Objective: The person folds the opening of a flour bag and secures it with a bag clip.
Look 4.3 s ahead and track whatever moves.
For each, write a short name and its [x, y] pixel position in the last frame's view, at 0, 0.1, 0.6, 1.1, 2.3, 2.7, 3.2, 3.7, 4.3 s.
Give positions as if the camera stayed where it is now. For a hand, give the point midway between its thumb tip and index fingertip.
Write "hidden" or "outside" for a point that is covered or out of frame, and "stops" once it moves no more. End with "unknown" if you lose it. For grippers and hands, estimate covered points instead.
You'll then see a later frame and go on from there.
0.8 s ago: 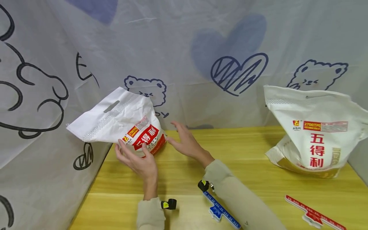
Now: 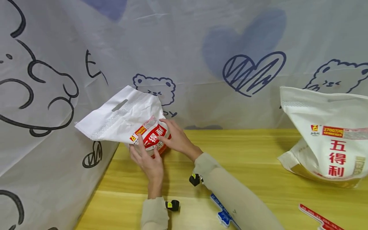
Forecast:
white flour bag with red label and red base: [140, 125] [140, 125] [140, 125] [140, 125] [141, 127] [144, 127] [157, 125] [169, 125] [189, 125]
right hand: [159, 127] [157, 127] [157, 126] [157, 127] [159, 130] [163, 131] [175, 131] [186, 133] [204, 136]

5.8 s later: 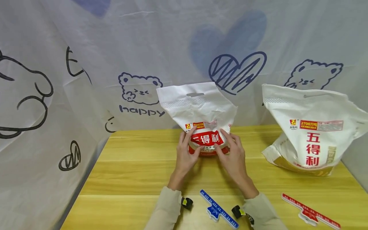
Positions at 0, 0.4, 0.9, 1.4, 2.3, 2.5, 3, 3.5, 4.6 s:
left hand: [198, 135] [198, 135] [198, 135] [195, 134] [200, 109] [201, 99] [207, 88] [201, 96] [197, 103]
right hand: [215, 136] [215, 137] [215, 137] [221, 135] [231, 115] [230, 112] [228, 109] [226, 112] [230, 116]

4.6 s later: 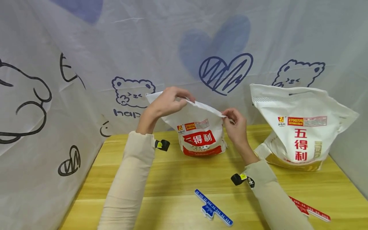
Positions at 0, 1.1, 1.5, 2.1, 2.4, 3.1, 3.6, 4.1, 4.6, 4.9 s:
right hand: [221, 116] [216, 114] [217, 114] [218, 115] [218, 115] [224, 134] [214, 163] [206, 184] [200, 204] [200, 207]

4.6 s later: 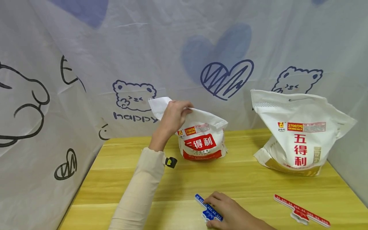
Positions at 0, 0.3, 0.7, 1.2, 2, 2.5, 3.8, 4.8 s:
blue bag clip: [210, 211] [210, 212] [210, 210] [210, 206] [212, 206] [215, 201] [226, 181] [245, 143]
right hand: [201, 209] [201, 211] [202, 208] [205, 199] [205, 201] [209, 194] [220, 176] [242, 141]

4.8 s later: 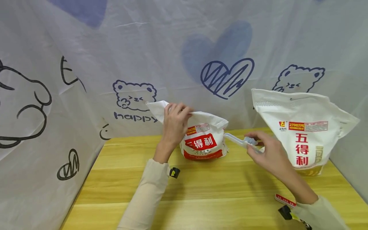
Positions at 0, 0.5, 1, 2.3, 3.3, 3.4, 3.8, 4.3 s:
blue bag clip: [245, 142] [241, 128] [234, 115] [214, 113] [209, 114] stops
right hand: [243, 140] [240, 125] [235, 114] [216, 111] [210, 114] stops

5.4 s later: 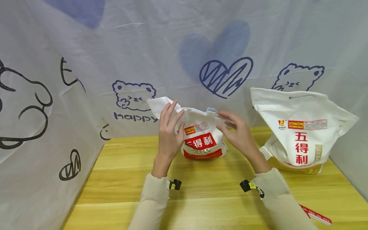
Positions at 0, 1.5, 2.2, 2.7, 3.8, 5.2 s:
white flour bag with red label and red base: [198, 130] [197, 130] [197, 131] [190, 131] [146, 135] [135, 136]
left hand: [183, 117] [196, 141] [196, 141] [189, 141] [149, 145] [141, 143]
right hand: [214, 120] [210, 139] [209, 140] [203, 140] [163, 143] [171, 145]

